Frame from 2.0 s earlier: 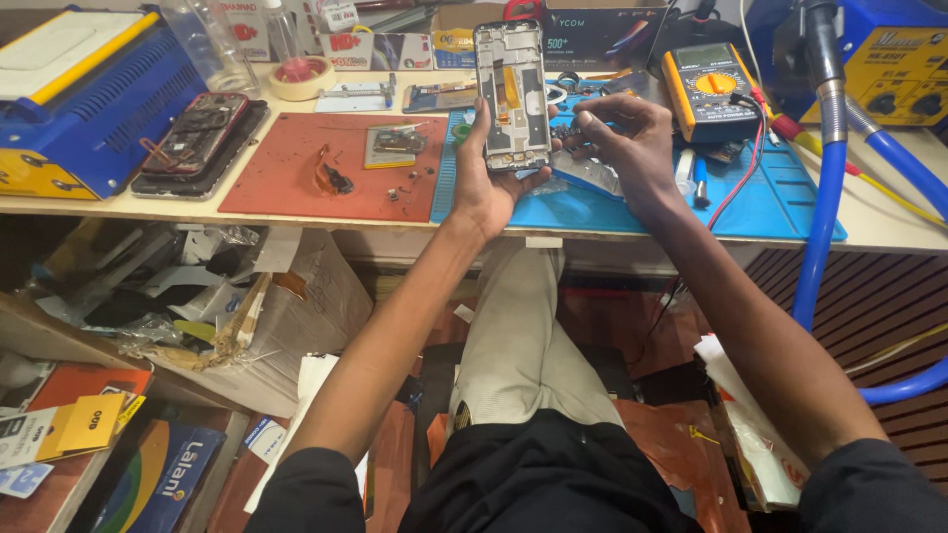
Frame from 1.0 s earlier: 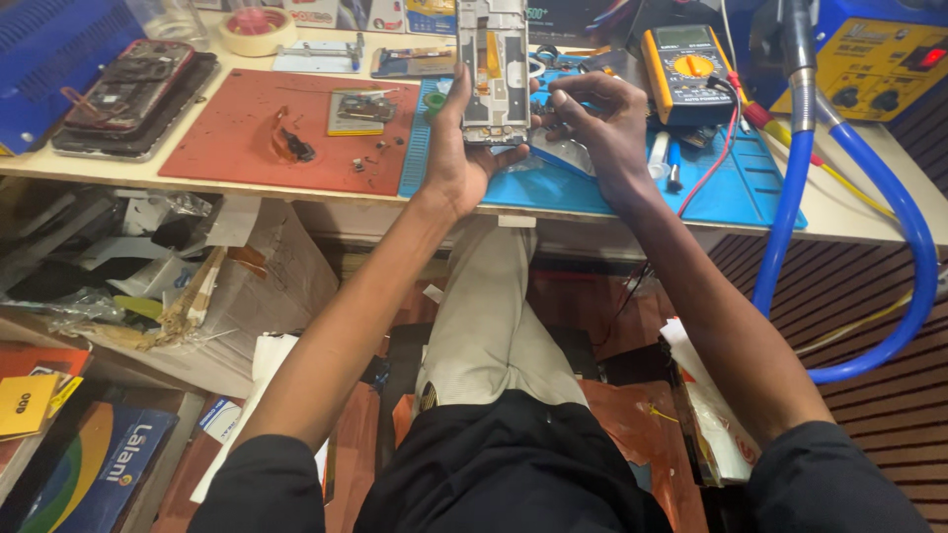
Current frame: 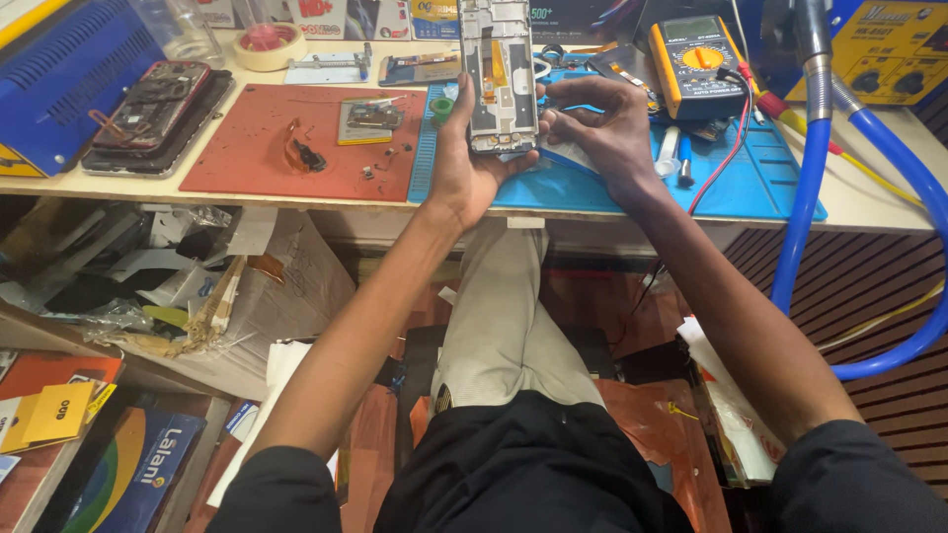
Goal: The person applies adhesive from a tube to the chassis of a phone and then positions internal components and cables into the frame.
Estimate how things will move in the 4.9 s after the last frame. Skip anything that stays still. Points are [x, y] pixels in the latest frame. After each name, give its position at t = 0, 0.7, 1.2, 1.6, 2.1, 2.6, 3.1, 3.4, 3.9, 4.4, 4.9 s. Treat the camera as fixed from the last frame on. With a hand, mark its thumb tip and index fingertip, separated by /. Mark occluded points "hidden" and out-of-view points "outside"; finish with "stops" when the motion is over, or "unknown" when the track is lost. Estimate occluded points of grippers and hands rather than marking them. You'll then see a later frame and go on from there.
phone chassis: [499, 76] [496, 81] [484, 76] [488, 69] [492, 115] [492, 173] [484, 167] [486, 169] [485, 164] [470, 150] [482, 145]
left hand: [459, 74]/[526, 81] [454, 83]/[522, 85] [450, 84]/[498, 76] [473, 93]/[478, 70] [439, 86]/[515, 79] [486, 119]/[550, 92] [458, 119]/[508, 79] [433, 83]/[480, 86] [415, 76]/[462, 73] [398, 85]/[450, 82] [403, 86]/[482, 71]
right hand: [549, 115]/[549, 93] [551, 118]/[552, 95] [558, 105]/[561, 82] [556, 107]/[557, 81] [567, 100]/[562, 72] [567, 92]/[567, 66] [566, 95]/[557, 75] [570, 108]/[554, 120] [479, 201]/[511, 146] [473, 226]/[519, 202] [500, 180]/[537, 153]

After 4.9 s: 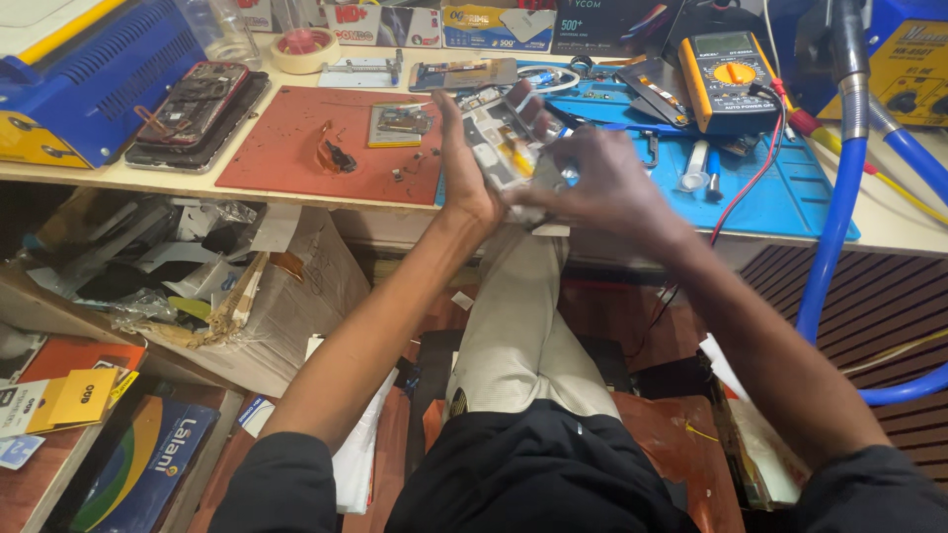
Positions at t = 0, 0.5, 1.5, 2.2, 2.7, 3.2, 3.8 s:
phone chassis: [508, 151] [534, 180] [539, 188] stops
small circuit board: hidden [584, 101] [539, 115] [545, 116] [546, 117] [541, 117] [535, 117]
left hand: [433, 92]/[511, 78] [500, 89]/[539, 94] [495, 91]/[570, 108] [493, 93]/[563, 104] [490, 94]/[563, 107] [500, 92]/[560, 102] [547, 116]/[560, 106]
right hand: [525, 186]/[563, 161] [593, 113]/[606, 68] [559, 126]/[557, 105] [589, 108]/[592, 90] [571, 126]/[578, 109] [589, 106]/[595, 91] [562, 135]/[564, 62]

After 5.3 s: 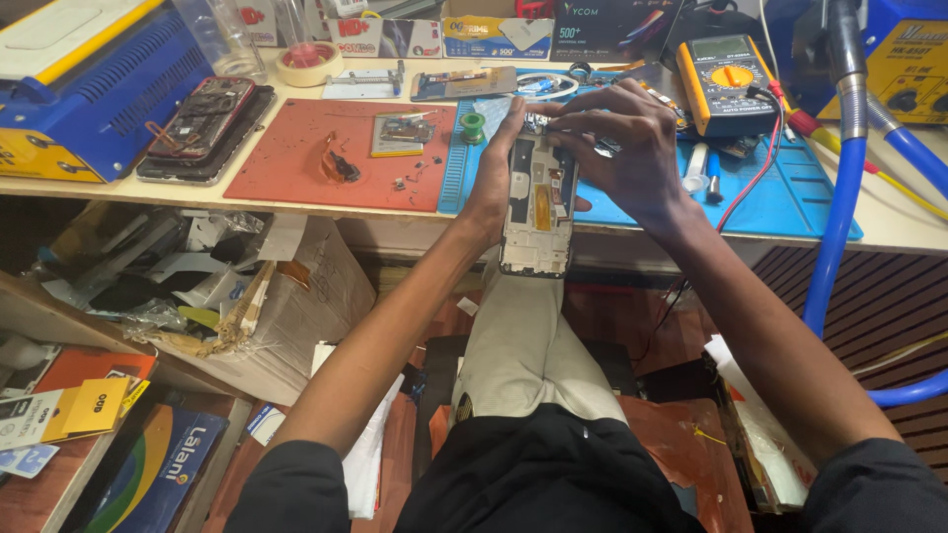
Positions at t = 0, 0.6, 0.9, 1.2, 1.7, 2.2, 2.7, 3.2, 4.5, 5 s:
small circuit board: [539, 123] [540, 122] [520, 117] [526, 124] [528, 127] [522, 127] [521, 126] [516, 127] [533, 127] [542, 126]
left hand: [512, 99]/[566, 111] [512, 100]/[565, 105] [536, 108]/[550, 105] [554, 118]/[556, 118] [559, 125]/[558, 127] [551, 124]/[549, 123] [545, 116]/[554, 117] [540, 115]/[551, 115] [493, 93]/[575, 122] [518, 95]/[580, 128]
right hand: [558, 140]/[555, 124] [561, 138]/[563, 127] [573, 123]/[586, 116] [576, 125]/[587, 118] [582, 134]/[587, 124] [579, 131]/[590, 120] [581, 117]/[589, 115] [616, 80]/[628, 84] [553, 144]/[549, 129] [555, 140]/[555, 128]

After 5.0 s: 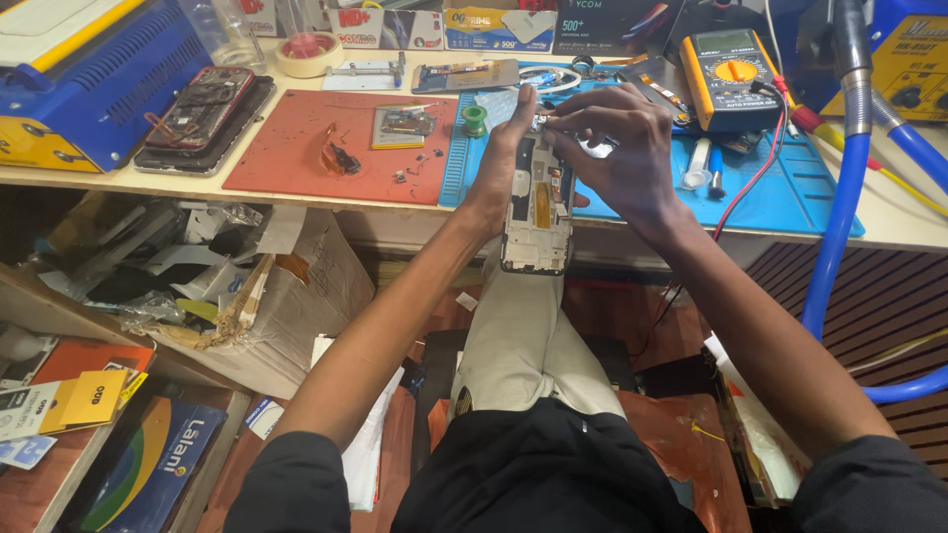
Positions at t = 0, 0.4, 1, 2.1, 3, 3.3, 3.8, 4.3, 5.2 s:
phone chassis: [541, 194] [541, 195] [547, 203] [538, 199] [519, 190] [533, 202] [526, 198] [530, 201] [543, 210]
left hand: [516, 88]/[579, 122] [526, 95]/[573, 120] [542, 102]/[587, 138] [555, 125]/[576, 128] [535, 125]/[544, 109] [551, 141]/[556, 127] [547, 134]/[551, 118] [537, 120]/[556, 121] [557, 127]/[575, 123]
right hand: [554, 134]/[554, 122] [563, 128]/[553, 107] [565, 136]/[561, 130] [569, 133]/[553, 113] [590, 149]/[588, 113] [584, 136]/[578, 107] [581, 119]/[560, 96] [566, 126]/[562, 119] [570, 148]/[564, 133]

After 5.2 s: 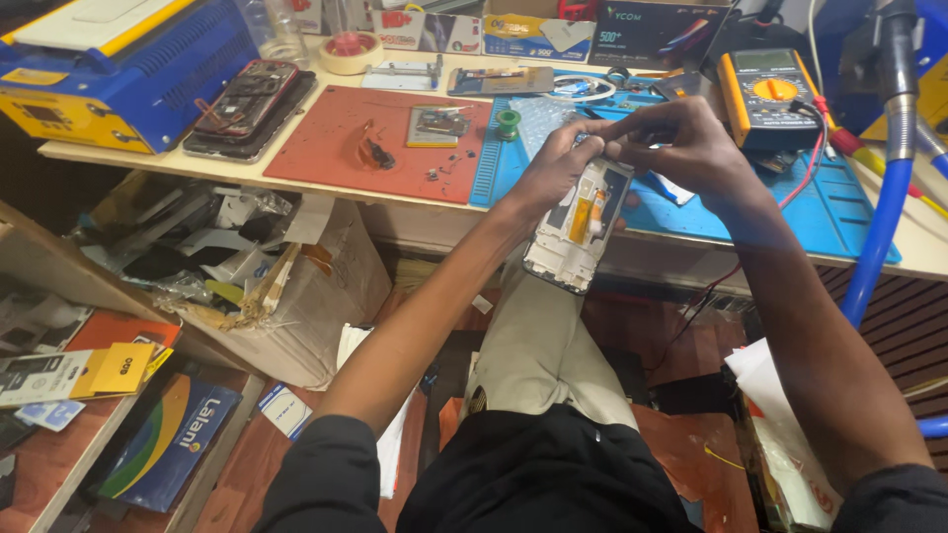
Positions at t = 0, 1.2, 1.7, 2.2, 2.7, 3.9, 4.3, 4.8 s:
phone chassis: [579, 215] [295, 183] [330, 172] [508, 170] [546, 193] [541, 187] [411, 139] [290, 150]
small black phone component: [382, 157] [385, 157] [403, 138] [601, 95] [605, 118] [623, 117] [599, 135] hidden
left hand: [601, 133]/[618, 130] [301, 104]/[320, 120] [337, 94]/[356, 104] [528, 90]/[553, 97] [558, 115]/[581, 120] [557, 122]/[565, 112] [426, 72]/[428, 55] [286, 77]/[289, 68]
right hand: [614, 154]/[608, 139] [390, 164]/[383, 141] [412, 139]/[402, 126] [613, 93]/[605, 74] [613, 128]/[605, 96] [630, 118]/[642, 100] [603, 135]/[607, 117] [372, 146]/[371, 124]

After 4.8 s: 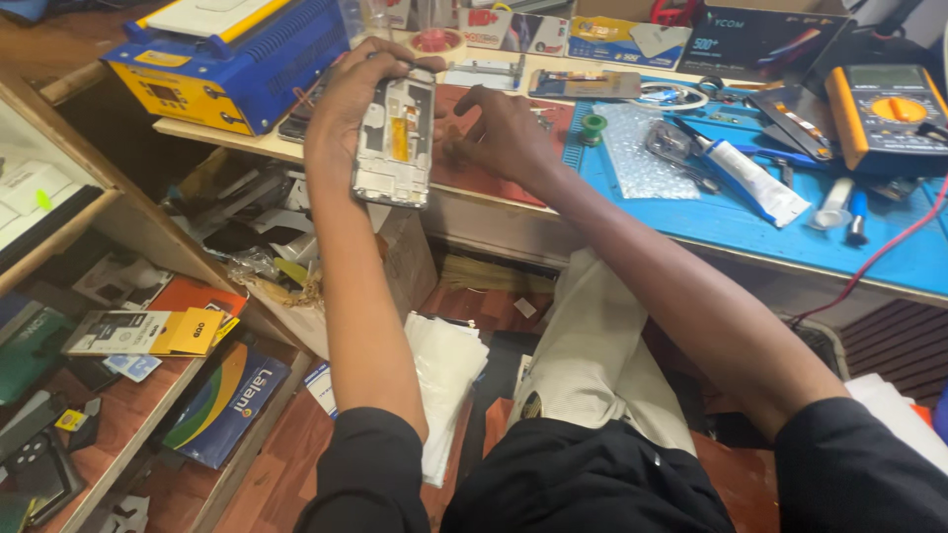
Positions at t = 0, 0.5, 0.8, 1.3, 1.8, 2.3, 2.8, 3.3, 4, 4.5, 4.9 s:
phone chassis: [396, 136] [528, 161] [606, 185] [669, 183] [686, 199] [686, 198] [686, 197] [674, 214] stops
orange flex cable: [449, 145] [580, 91] [622, 148] [674, 160] [683, 196] [682, 194] [688, 190] [685, 203] [691, 196] [688, 193] [681, 189]
small circuit board: hidden hidden hidden [679, 109] [702, 121] [706, 122] hidden hidden hidden hidden hidden
left hand: [404, 66]/[407, 57] [534, 87]/[544, 79] [611, 115]/[620, 105] [688, 136]/[703, 103] [712, 152]/[734, 116] [714, 142]/[737, 115] [719, 118]/[733, 103] [722, 135]/[754, 85] [721, 129]/[767, 106] [719, 124]/[756, 99] [713, 127]/[747, 103]
right hand: [468, 140]/[470, 117] [604, 105]/[597, 97] [638, 179]/[625, 164] [721, 146]/[711, 138] [725, 141]/[738, 124] [728, 147]/[740, 130] [732, 141]/[747, 119] [741, 164]/[739, 131] [751, 163]/[740, 123] [748, 150]/[730, 130] [731, 152]/[720, 136]

